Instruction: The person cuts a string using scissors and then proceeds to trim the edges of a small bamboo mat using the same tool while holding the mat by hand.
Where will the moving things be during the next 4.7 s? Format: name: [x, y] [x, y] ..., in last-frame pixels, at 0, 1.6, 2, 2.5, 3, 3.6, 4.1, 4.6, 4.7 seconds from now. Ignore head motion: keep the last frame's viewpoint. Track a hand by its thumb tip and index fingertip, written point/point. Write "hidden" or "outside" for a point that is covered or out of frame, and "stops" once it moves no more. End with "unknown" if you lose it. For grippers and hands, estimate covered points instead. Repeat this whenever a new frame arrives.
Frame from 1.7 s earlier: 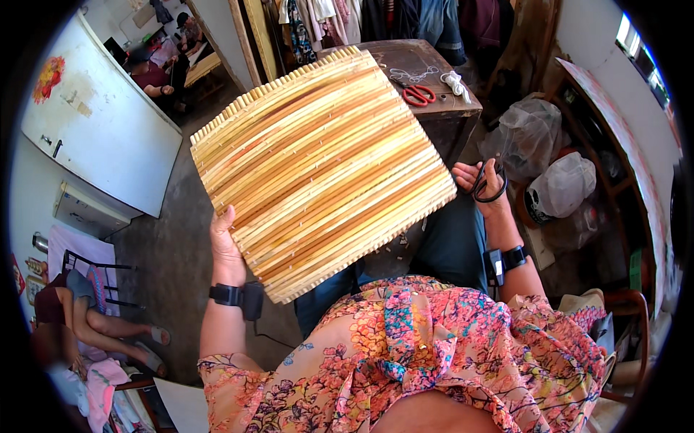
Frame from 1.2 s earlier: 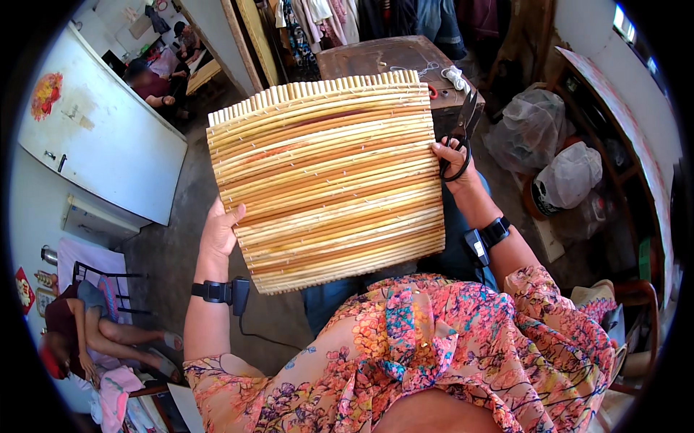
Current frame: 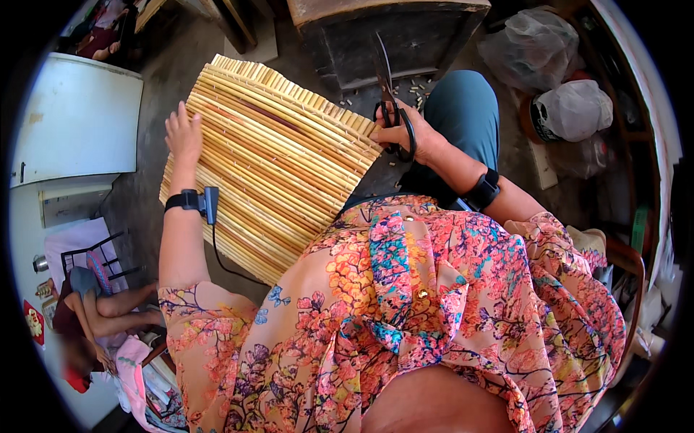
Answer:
large black-handled scissors: [389, 103] [398, 148] [395, 135] [404, 121] [391, 109] [411, 152] [387, 136] stops
left hand: [200, 113]/[184, 104] [279, 145]/[262, 115] [271, 140]/[260, 109] [268, 134]/[258, 105] [353, 111]/[343, 110] [351, 104]/[344, 105] [352, 109]/[342, 108] stops
right hand: [373, 137]/[378, 117] [394, 173]/[418, 157] [389, 157]/[412, 143] [388, 123]/[394, 128] [377, 131]/[381, 119] [413, 180]/[437, 155] [383, 160]/[407, 129] [376, 160]/[401, 127] [375, 160]/[400, 129]

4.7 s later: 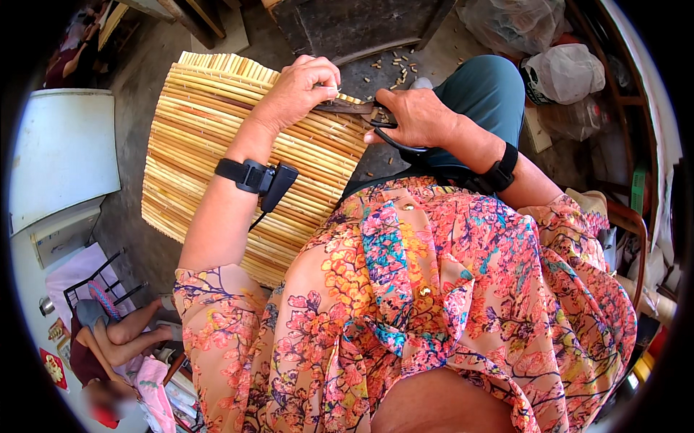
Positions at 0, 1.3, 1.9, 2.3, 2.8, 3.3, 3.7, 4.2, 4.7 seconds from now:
large black-handled scissors: [374, 110] [388, 112] [386, 120] [388, 117] [400, 108] [404, 121] [402, 119] [398, 119] [388, 121]
left hand: [335, 91]/[321, 93] [306, 81]/[319, 55] [288, 81]/[294, 54] [310, 88]/[307, 83] [328, 94]/[323, 94] [328, 92]/[319, 100] [308, 95]/[304, 101] [308, 95]/[300, 103] [317, 98]/[310, 106]
right hand: [367, 140]/[389, 104] [384, 124]/[403, 129] [392, 137]/[405, 148] [383, 138]/[397, 136] [397, 124]/[409, 137] [415, 112]/[422, 154] [415, 102]/[424, 152] [404, 97]/[420, 151] [396, 99]/[402, 154]

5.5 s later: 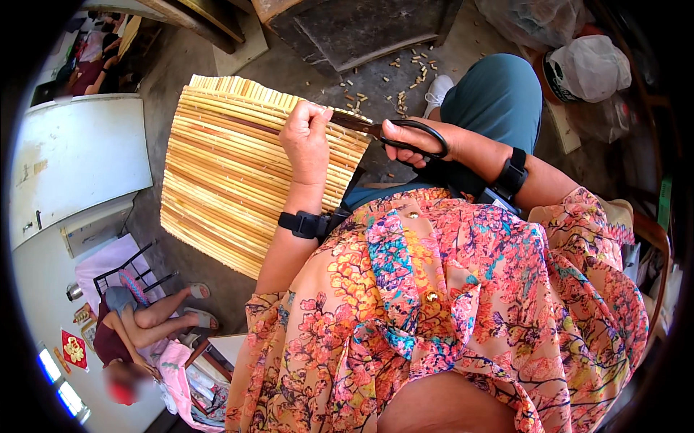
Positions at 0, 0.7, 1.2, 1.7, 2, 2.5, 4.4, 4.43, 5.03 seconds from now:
bamboo mat: [260, 171] [262, 174] [263, 170] [264, 172] [264, 170] [272, 163] [278, 170] stops
large black-handled scissors: [380, 131] [377, 122] [385, 126] [429, 95] [383, 97] [382, 81] [409, 136] [409, 136] [416, 143]
left hand: [330, 110]/[322, 119] [328, 107]/[317, 118] [333, 108]/[324, 119] [294, 112]/[300, 118] [273, 121]/[267, 108] [210, 89]/[182, 82] [177, 119]/[185, 126] stops
right hand: [384, 119]/[399, 157] [381, 103]/[395, 148] [395, 111]/[405, 153] [433, 82]/[432, 114] [370, 116]/[379, 109] [371, 114]/[377, 100] [407, 150]/[420, 146] [408, 150]/[420, 146] [409, 161]/[423, 149]

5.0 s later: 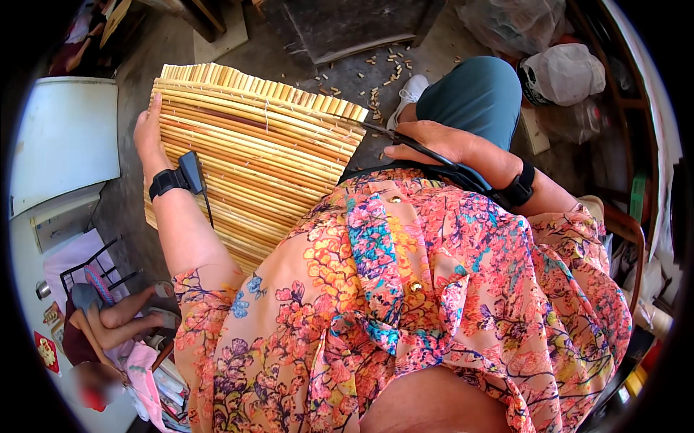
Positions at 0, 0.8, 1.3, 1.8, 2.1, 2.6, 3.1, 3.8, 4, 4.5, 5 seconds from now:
large black-handled scissors: [395, 136] [387, 131] [388, 131] [387, 131] [388, 129] [389, 132] [394, 131] [388, 125] [384, 124] [389, 128] [386, 129]
right hand: [387, 153]/[401, 145] [383, 145]/[399, 146] [392, 148]/[393, 141] [385, 145]/[401, 147] [392, 147]/[403, 144] [391, 151]/[405, 145] [401, 146]/[413, 143] [380, 135]/[396, 135] [377, 137]/[393, 132] [385, 148]/[403, 137] [380, 142]/[392, 134]

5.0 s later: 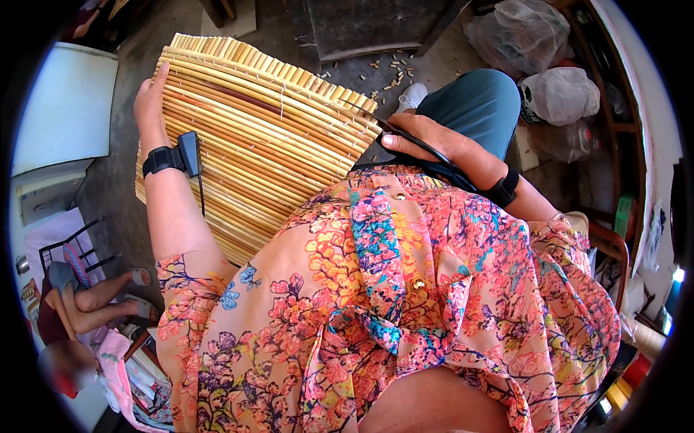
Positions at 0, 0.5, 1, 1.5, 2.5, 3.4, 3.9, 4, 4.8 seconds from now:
left hand: [165, 62]/[168, 76] [167, 59]/[171, 72] [170, 55]/[174, 66] [167, 54]/[172, 66] [172, 53]/[174, 64] [171, 50]/[175, 63] [171, 51]/[174, 64] [174, 49]/[177, 62] [173, 47]/[177, 59]
right hand: [383, 138]/[392, 135] [386, 148]/[404, 143] [387, 146]/[397, 138] [387, 142]/[394, 136] [389, 145]/[391, 144] [381, 150]/[397, 140] [379, 149]/[398, 142] [382, 151]/[400, 145] [382, 151]/[394, 149]

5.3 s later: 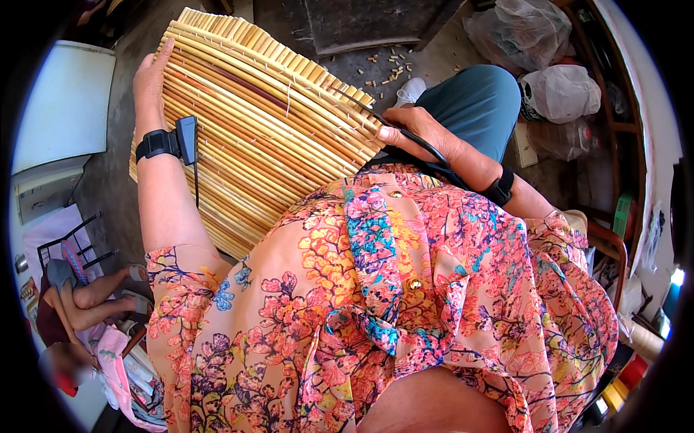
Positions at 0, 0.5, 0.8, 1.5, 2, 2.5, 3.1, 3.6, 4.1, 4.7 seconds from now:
left hand: [170, 40]/[174, 53] [173, 37]/[176, 51] [175, 34]/[177, 48] [175, 34]/[178, 50] [176, 35]/[179, 47] [176, 31]/[177, 46] [178, 30]/[175, 45] [176, 34]/[176, 48] [180, 34]/[179, 50] [187, 28]/[169, 41]
right hand: [376, 132]/[389, 132] [379, 132]/[387, 132] [376, 125]/[393, 126] [377, 124]/[382, 125] [379, 132]/[392, 141] [378, 124]/[391, 133] [373, 120]/[383, 124] [372, 121]/[378, 126] [373, 126]/[384, 115] [369, 124]/[377, 125]

